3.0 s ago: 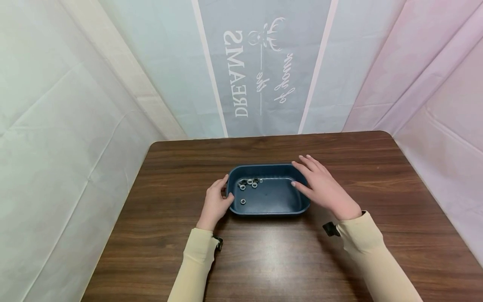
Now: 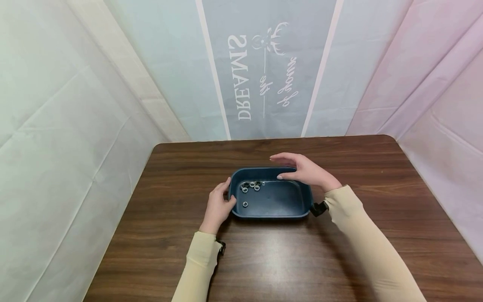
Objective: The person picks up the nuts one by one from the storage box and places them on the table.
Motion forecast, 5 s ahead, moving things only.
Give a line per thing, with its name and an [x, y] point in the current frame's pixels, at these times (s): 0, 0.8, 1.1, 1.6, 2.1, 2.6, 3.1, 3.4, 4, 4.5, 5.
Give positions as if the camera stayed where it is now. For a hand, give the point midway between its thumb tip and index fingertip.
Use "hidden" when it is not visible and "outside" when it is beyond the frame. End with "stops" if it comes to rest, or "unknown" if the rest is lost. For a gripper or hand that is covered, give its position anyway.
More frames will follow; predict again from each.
right hand: [279, 168] [268, 175] [265, 179] [260, 184] [256, 188] [251, 195] [250, 199] [248, 203] stops

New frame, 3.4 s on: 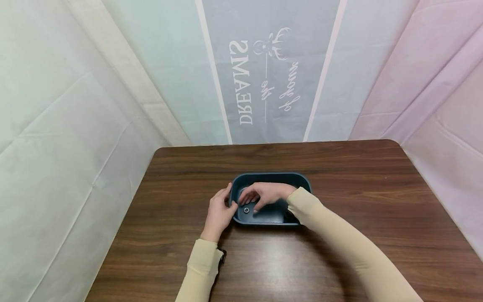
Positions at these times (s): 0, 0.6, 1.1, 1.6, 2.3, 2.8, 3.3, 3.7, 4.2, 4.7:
silver hex nut: [246, 211] [246, 211] [246, 211] [249, 212] [249, 212] [249, 212] [249, 211] [249, 205] [249, 204] [252, 203]

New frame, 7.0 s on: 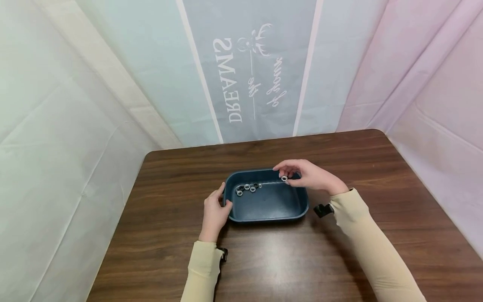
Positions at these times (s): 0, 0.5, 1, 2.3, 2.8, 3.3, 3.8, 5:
silver hex nut: [285, 179] [295, 174] [303, 172] [311, 174] [310, 176] stops
right hand: [284, 177] [296, 174] [305, 171] [313, 172] [314, 173] stops

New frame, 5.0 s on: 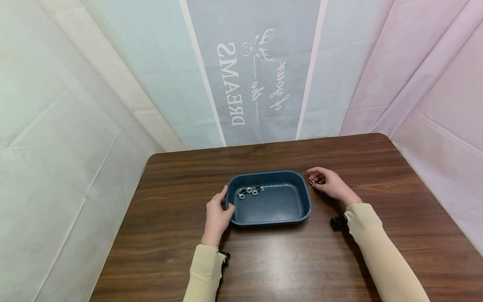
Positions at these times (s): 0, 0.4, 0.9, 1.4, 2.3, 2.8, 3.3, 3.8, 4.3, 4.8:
right hand: [315, 180] [316, 180] [317, 180] [319, 176] [308, 170] [299, 169] [290, 170] [280, 172] [271, 176] [268, 179]

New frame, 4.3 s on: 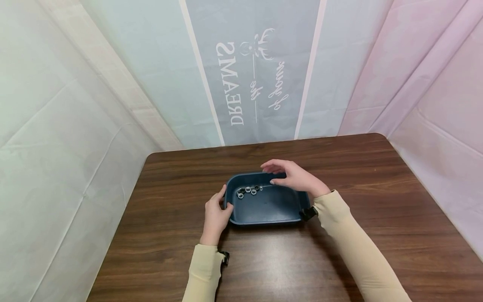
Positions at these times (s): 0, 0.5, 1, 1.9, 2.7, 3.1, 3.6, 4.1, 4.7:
silver hex nut: [248, 190] [248, 190] [248, 190] [248, 190] [248, 190] [247, 191] [248, 195] [251, 202] [251, 203]
right hand: [270, 176] [267, 179] [263, 181] [256, 187] [253, 192] [252, 194] [252, 196] [250, 199] [250, 202]

